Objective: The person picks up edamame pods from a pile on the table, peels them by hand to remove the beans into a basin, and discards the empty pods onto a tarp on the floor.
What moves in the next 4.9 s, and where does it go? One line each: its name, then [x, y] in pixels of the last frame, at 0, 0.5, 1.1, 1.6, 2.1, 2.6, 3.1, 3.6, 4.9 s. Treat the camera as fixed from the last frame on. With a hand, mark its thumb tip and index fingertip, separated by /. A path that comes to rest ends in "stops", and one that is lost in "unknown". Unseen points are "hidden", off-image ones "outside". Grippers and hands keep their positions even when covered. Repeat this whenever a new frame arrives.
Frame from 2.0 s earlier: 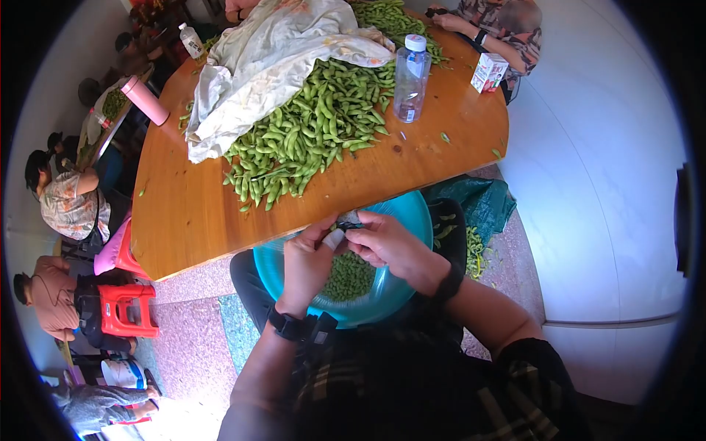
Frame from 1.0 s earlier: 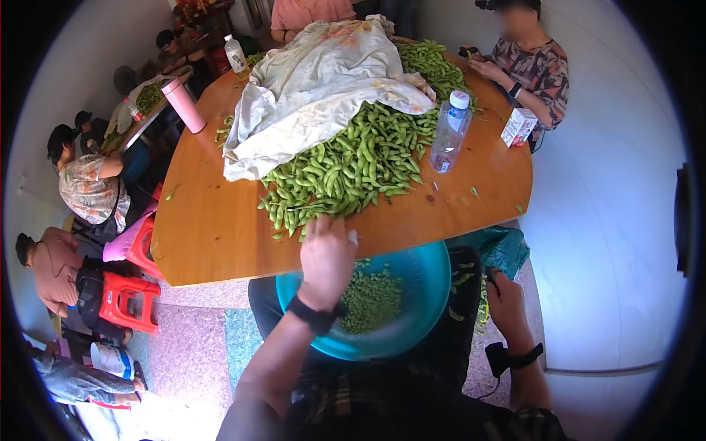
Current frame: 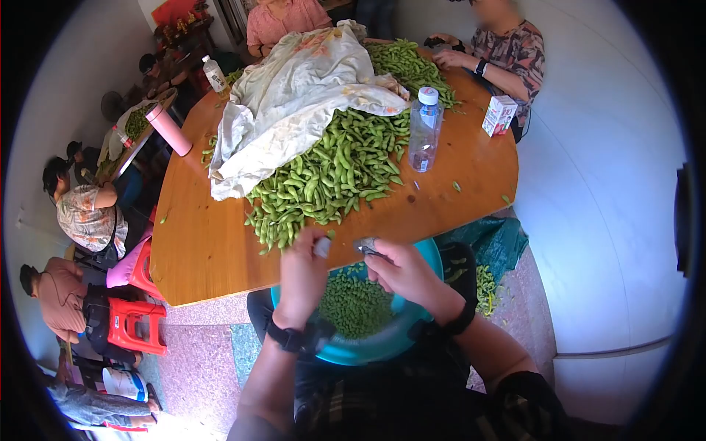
small teal-handled knife: [368, 249] [375, 272] [375, 278] [372, 276] [386, 274] [396, 272] [392, 281] [390, 290] [397, 281]
green edamame pod: [329, 235] [365, 273] [364, 278] [359, 276] [365, 274] [370, 271] [368, 283] [364, 290] [374, 281]
left hand: [322, 242]/[323, 236] [357, 281]/[361, 257] [358, 286]/[364, 270] [347, 277]/[350, 267] [351, 276]/[357, 269] [354, 280]/[357, 276] [372, 293]/[376, 286] [371, 299]/[376, 290] [376, 294]/[378, 290]
right hand: [367, 260]/[369, 266] [375, 281]/[377, 289] [370, 284]/[367, 285] [371, 281]/[367, 279] [377, 282]/[372, 270] [385, 271]/[387, 268] [382, 285]/[379, 281] [376, 297]/[377, 292] [386, 286]/[384, 287]

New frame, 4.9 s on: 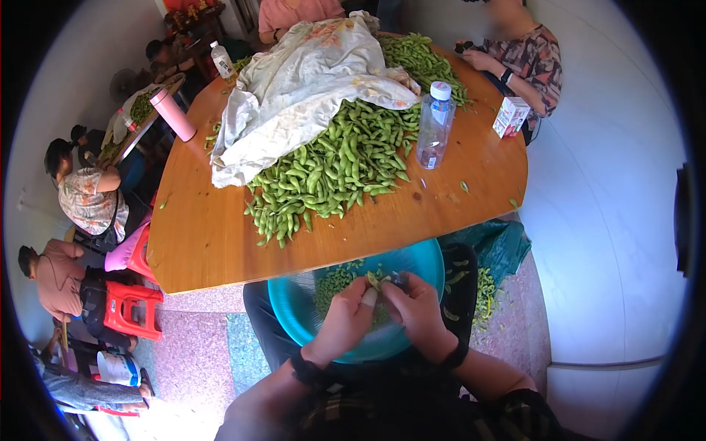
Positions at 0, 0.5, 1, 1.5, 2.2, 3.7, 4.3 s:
small teal-handled knife: [397, 281] [492, 257] [439, 257] [375, 260] [384, 278] [445, 269] [409, 264]
green edamame pod: hidden hidden [315, 191] [361, 253] [370, 278] [429, 270] hidden
left hand: [375, 293]/[378, 289] [337, 230]/[333, 221] [320, 196]/[314, 190] [355, 265]/[357, 237] [363, 292]/[369, 270] [369, 294]/[372, 289] [360, 253]/[356, 235]
right hand: [386, 286]/[383, 287] [491, 267]/[493, 263] [441, 267]/[436, 252] [375, 268]/[377, 282] [381, 286]/[376, 291] [442, 277]/[437, 273] [412, 274]/[406, 279]

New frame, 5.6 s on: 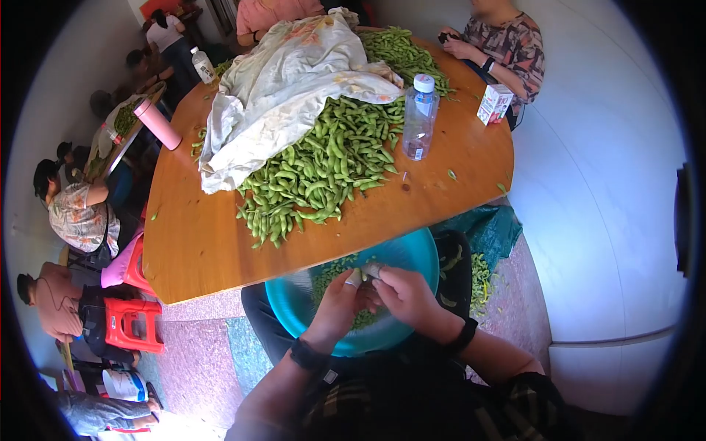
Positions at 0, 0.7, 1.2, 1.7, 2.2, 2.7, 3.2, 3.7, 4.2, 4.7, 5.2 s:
small teal-handled knife: [374, 276] [371, 276] [478, 239] [401, 247] [367, 265] [377, 272] [376, 271] [374, 274] [407, 268] [455, 255] [388, 264]
green edamame pod: [364, 275] [360, 278] [468, 237] hidden hidden hidden hidden hidden hidden hidden hidden
green edamame pod: hidden hidden hidden [302, 217] [354, 262] [364, 276] [365, 270] [360, 275] [390, 272] hidden hidden
long green edamame pod: hidden hidden hidden [329, 219] [329, 219] [329, 219] [329, 219] [329, 219] [329, 219] [342, 210] [377, 260]
left hand: [358, 276]/[373, 272] [361, 285]/[370, 282] [346, 277]/[350, 266] [307, 222]/[303, 212] [351, 277]/[351, 251] [363, 287]/[364, 264] [357, 276]/[365, 261] [354, 281]/[368, 284] [357, 294]/[368, 290] [337, 221]/[343, 210] [373, 278]/[378, 247]
right hand: [378, 284]/[374, 281] [372, 283]/[366, 275] [478, 245]/[474, 236] [405, 256]/[396, 241] [366, 272]/[369, 286] [375, 279]/[373, 287] [372, 278]/[374, 286] [371, 281]/[369, 283] [402, 276]/[396, 272] [456, 262]/[453, 267] [389, 272]/[394, 285]

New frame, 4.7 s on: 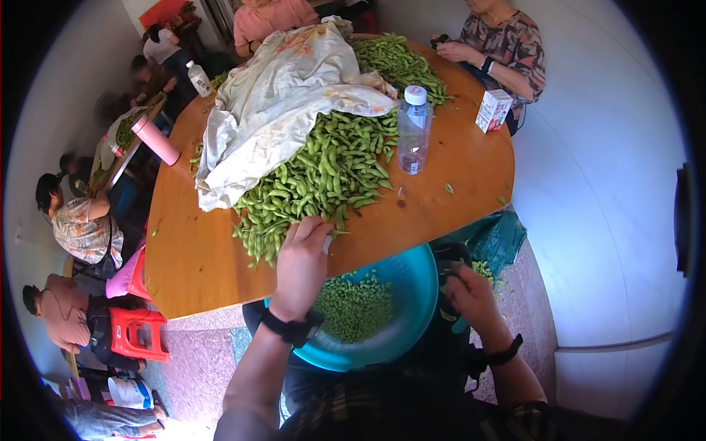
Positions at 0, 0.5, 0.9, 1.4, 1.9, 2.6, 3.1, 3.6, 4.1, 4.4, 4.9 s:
small teal-handled knife: [451, 272] [380, 286] [382, 295] [379, 298] [378, 299] [381, 301] [378, 293] [379, 297] stops
long green edamame pod: [333, 232] [368, 282] [370, 293] [364, 299] [364, 294] [370, 290] [362, 299] [367, 293] [362, 299] [365, 295] [359, 300]
left hand: [329, 242]/[335, 231] [365, 299]/[370, 268] [368, 307]/[367, 278] [359, 308]/[366, 285] [360, 305]/[367, 283] [364, 311]/[363, 279] [353, 301]/[368, 287] [366, 302]/[368, 290] [353, 300]/[359, 292] [360, 304]/[360, 296] [356, 304]/[365, 306]
right hand: [452, 280]/[450, 285] [380, 294]/[386, 307] [379, 303]/[377, 309] [377, 307]/[372, 314] [377, 309]/[374, 314] [374, 307]/[376, 305] [374, 303]/[374, 308] [375, 303]/[377, 303] [373, 308]/[377, 308] [372, 304]/[378, 303] [370, 306]/[373, 308]

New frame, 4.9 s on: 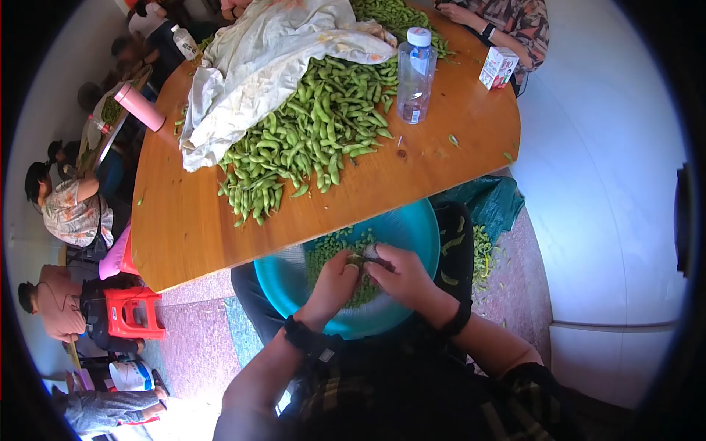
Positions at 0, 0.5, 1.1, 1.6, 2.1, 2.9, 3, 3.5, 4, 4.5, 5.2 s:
small teal-handled knife: [375, 260] [516, 239] [446, 258] [405, 257] [393, 264] [389, 258] [390, 259] [488, 233] [508, 282] [454, 249] [498, 245]
green edamame pod piece: hidden hidden [407, 256] [396, 258] [381, 269] [379, 256] [379, 258] [484, 230] hidden hidden hidden
left hand: [353, 264]/[363, 266] [356, 268]/[358, 266] [406, 263]/[408, 256] [388, 262]/[395, 251] [373, 268]/[378, 257] [370, 261]/[375, 255] [367, 262]/[372, 254] [362, 261]/[363, 257] [373, 263]/[372, 262] [442, 257]/[440, 261] [333, 173]/[320, 176]
right hand: [369, 266]/[373, 268] [516, 239]/[511, 237] [451, 266]/[442, 263] [409, 264]/[408, 277] [393, 271]/[390, 276] [384, 264]/[384, 268] [384, 266]/[385, 271] [487, 242]/[485, 234] [505, 281]/[507, 284] [441, 270]/[453, 255] [497, 256]/[494, 241]

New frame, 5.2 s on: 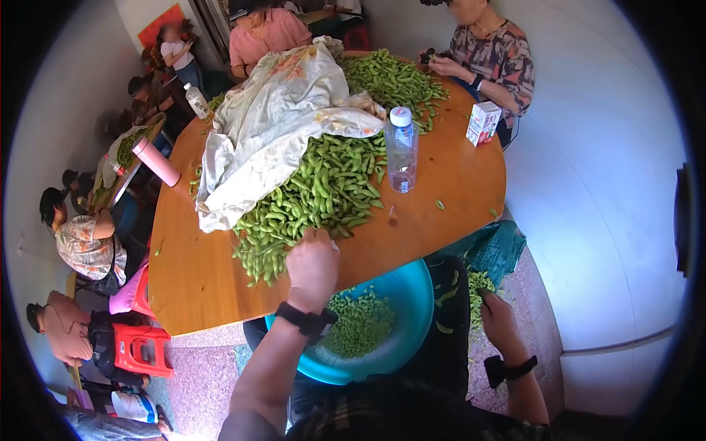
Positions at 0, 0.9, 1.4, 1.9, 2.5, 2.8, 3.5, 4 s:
small teal-handled knife: [485, 295] [362, 296] [371, 297] [370, 304] [473, 283] [482, 290] [376, 297] [374, 308]
green edamame pod: [325, 235] [352, 288] [359, 296] [359, 305] hidden hidden hidden hidden
green edamame pod: hidden hidden hidden hidden hidden [332, 234] [362, 292] [364, 306]
left hand: [333, 243]/[321, 246] [344, 293]/[349, 284] [351, 306]/[353, 285] [353, 313]/[355, 295] [348, 300]/[351, 296] [337, 246]/[334, 242] [355, 301]/[358, 286] [363, 316]/[365, 296]
right hand: [485, 305]/[482, 292] [363, 304]/[367, 313] [364, 306]/[360, 303] [364, 315]/[362, 314] [475, 292]/[476, 290] [481, 297]/[484, 296] [376, 305]/[379, 311] [375, 316]/[378, 325]

